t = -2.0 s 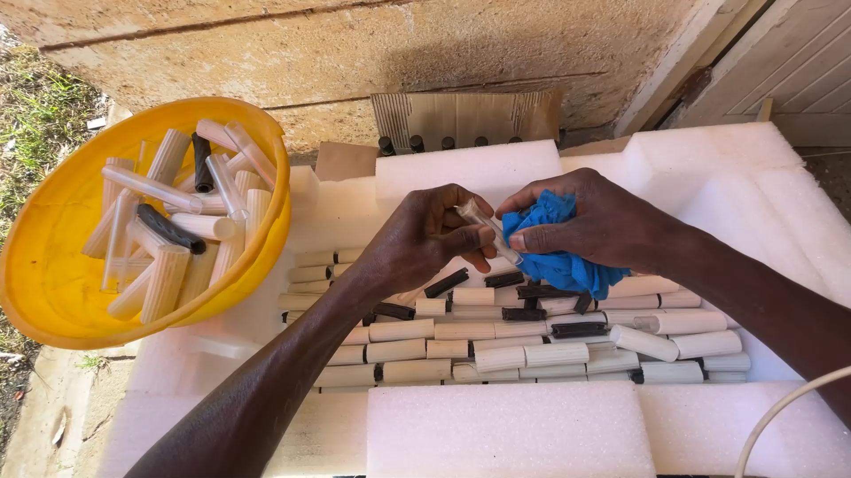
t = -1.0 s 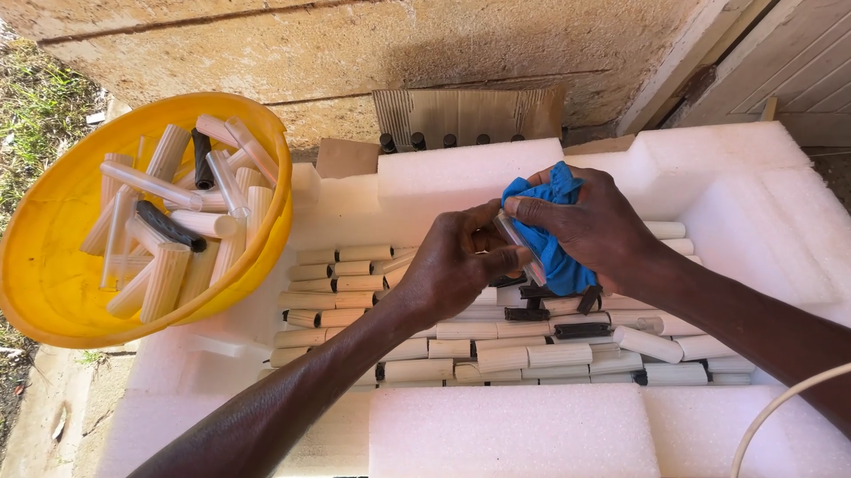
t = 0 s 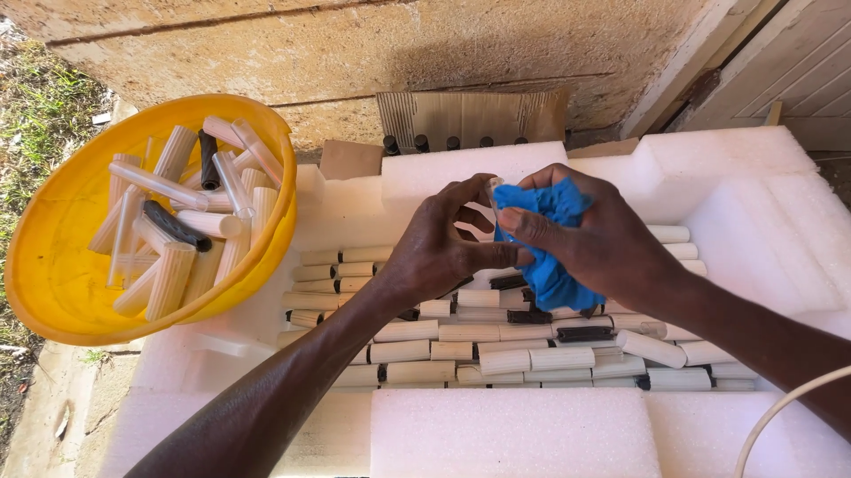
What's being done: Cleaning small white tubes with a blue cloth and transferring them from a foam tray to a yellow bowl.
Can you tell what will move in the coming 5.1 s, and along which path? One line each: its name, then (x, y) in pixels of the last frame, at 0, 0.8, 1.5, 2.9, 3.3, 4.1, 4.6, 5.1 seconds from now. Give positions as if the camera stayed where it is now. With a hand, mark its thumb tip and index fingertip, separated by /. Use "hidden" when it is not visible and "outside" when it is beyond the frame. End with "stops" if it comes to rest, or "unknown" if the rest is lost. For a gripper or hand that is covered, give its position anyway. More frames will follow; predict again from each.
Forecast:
blue cloth: (548, 242) (543, 230) (562, 244) (574, 211) (586, 198) (584, 194) (575, 206) (552, 244)
clear plastic tube: (503, 216) (523, 255) (526, 197) (118, 164) (171, 201) stops
clear plastic tube: hidden hidden hidden (414, 265) hidden hidden (462, 239) (486, 247)
left hand: (531, 257)/(500, 223) (534, 296)/(532, 210) (543, 242)/(544, 169) (165, 183)/(46, 128) (430, 242)/(425, 247) (410, 277)/(417, 280) (488, 211)/(490, 206) (498, 234)/(522, 201)
right hand: (503, 214)/(515, 201) (511, 226)/(509, 205) (543, 178)/(510, 197) (542, 177)/(572, 207) (558, 157)/(579, 196) (552, 165)/(590, 187) (539, 183)/(557, 168) (492, 237)/(505, 218)

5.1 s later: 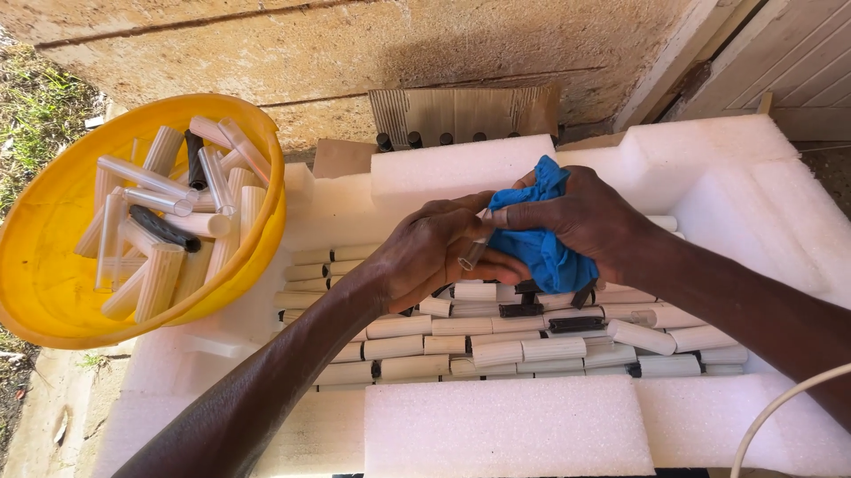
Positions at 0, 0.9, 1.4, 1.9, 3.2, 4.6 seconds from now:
blue cloth: (543, 236) (528, 261) (546, 268) (542, 260) (560, 242) (555, 222)
clear plastic tube: (477, 242) (473, 212) (479, 219) (484, 212) (510, 224) (252, 67)
left hand: (489, 227)/(512, 195) (513, 280)/(476, 227) (510, 290)/(485, 197) (520, 278)/(483, 216) (535, 283)/(509, 166) (335, 115)/(193, 31)
right hand: (483, 231)/(496, 212) (497, 215)/(500, 232) (497, 254)/(495, 250) (501, 235)/(500, 234) (507, 206)/(503, 223) (522, 171)/(571, 228)

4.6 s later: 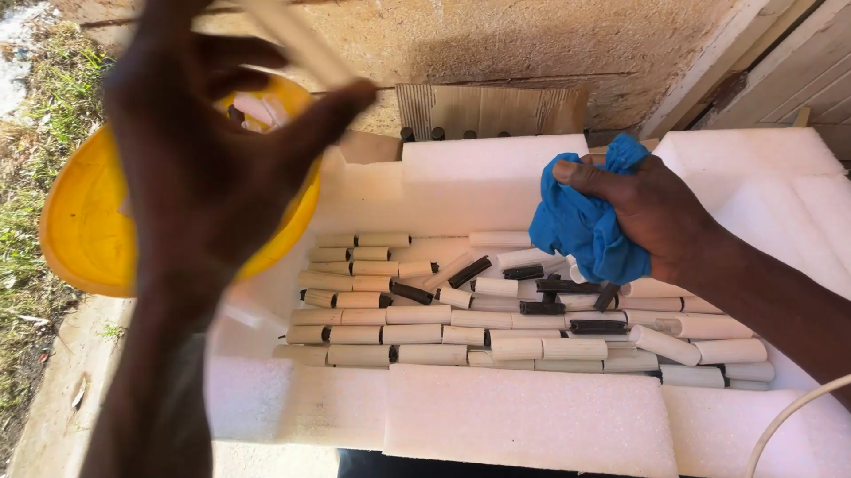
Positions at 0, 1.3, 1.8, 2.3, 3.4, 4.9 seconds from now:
blue cloth: (585, 219) (607, 188) (612, 187) (588, 232) (569, 223) (579, 218)
clear plastic tube: (300, 40) (199, 185) stops
white ribbed tube: (499, 239) (511, 240) (501, 234) (517, 195) (520, 196) (543, 228)
left hand: (376, 93)/outside (475, 251)/(474, 263) (485, 241)/(500, 222) (512, 194)/(507, 145) (548, 242)/(537, 172) (548, 277)/(547, 219)
right hand: (554, 165)/(600, 226) (572, 143)/(620, 207) (574, 142)/(621, 206) (533, 206)/(533, 208) (531, 188)/(541, 187) (548, 195)/(545, 184)

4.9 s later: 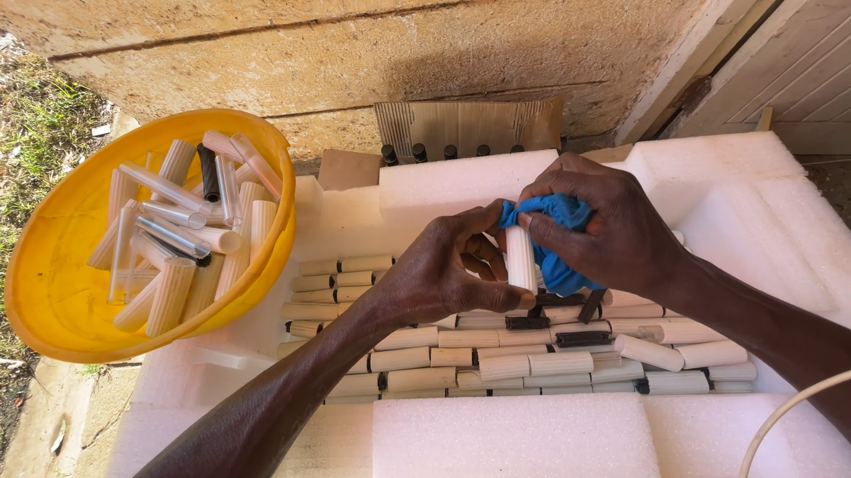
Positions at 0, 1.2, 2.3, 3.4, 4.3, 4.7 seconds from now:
blue cloth: (556, 239) (569, 235) (563, 255) (570, 238) (558, 267) (549, 277)
white ribbed tube: (520, 256) (518, 215) (508, 228) (528, 249) (509, 215) (505, 207)
left hand: (529, 301)/(525, 242) (522, 254)/(529, 177) (528, 268)/(515, 214) (547, 297)/(538, 202) (518, 251)/(512, 174) (513, 245)/(508, 172)
right hand: (524, 219)/(520, 208) (535, 195)/(522, 167) (519, 222)/(515, 215) (528, 207)/(531, 200) (527, 208)/(530, 207) (523, 218)/(521, 216)

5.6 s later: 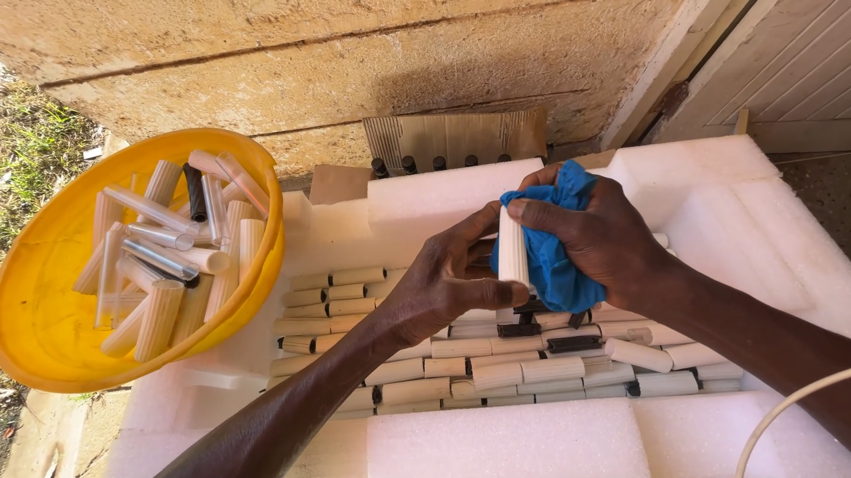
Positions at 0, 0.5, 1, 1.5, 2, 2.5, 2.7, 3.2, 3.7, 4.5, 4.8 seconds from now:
blue cloth: (558, 246) (541, 262) (544, 257) (568, 219) (583, 197) (584, 190) (583, 191) (578, 208) (564, 206) (503, 234) (478, 267)
white ribbed tube: (513, 247) (497, 232) (480, 190) (191, 201) (186, 161) stops
white ribbed tube: hidden hidden hidden (492, 282) (511, 275) (480, 265) (475, 253) (472, 235) (503, 234) (464, 247) (463, 239)
left hand: (524, 291)/(533, 209) (503, 267)/(521, 204) (486, 257)/(442, 148) (172, 222)/(62, 79) (478, 299)/(491, 291) (476, 274)/(484, 256) (480, 262)/(483, 244) (471, 238)/(475, 217) (504, 209)/(495, 200) (449, 189)/(485, 199) (448, 184)/(476, 205)
right hand: (512, 207)/(519, 199) (504, 215)/(506, 217) (514, 206)/(517, 216) (548, 171)/(552, 173) (560, 151)/(566, 155) (550, 151)/(558, 157) (550, 154)/(557, 155) (543, 163)/(544, 175) (537, 149)/(544, 168) (482, 248)/(487, 195) (466, 275)/(459, 224)

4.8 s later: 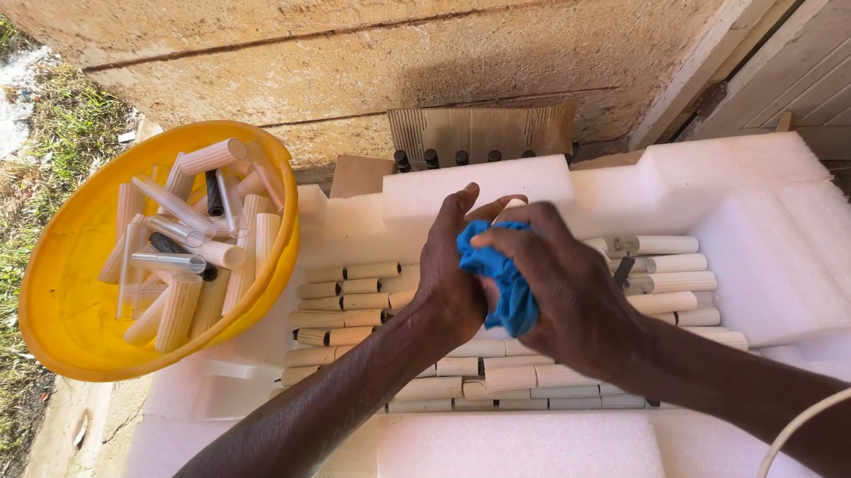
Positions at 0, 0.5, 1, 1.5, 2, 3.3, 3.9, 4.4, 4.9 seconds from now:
blue cloth: (500, 276) (539, 209) (541, 269) (511, 290) (543, 255) (552, 285) (540, 256) (517, 296) (576, 240)
white ribbed tube: (486, 245) (484, 232) (484, 249) (478, 249) (499, 252) (504, 246) (486, 239) (497, 231) (458, 199)
left hand: (473, 188)/(501, 211) (462, 183)/(493, 207) (463, 179)/(520, 196) (470, 174)/(503, 166) (495, 190)/(508, 158) (479, 187)/(499, 154) (453, 176)/(480, 164) (469, 181)/(496, 169) (430, 130)/(464, 120)
right hand: (487, 283)/(483, 232) (519, 218)/(533, 177) (508, 244)/(504, 215) (487, 287)/(481, 214) (520, 235)/(524, 203) (520, 227)/(502, 233) (518, 232)/(520, 201) (493, 273)/(486, 244) (551, 198)/(560, 208)

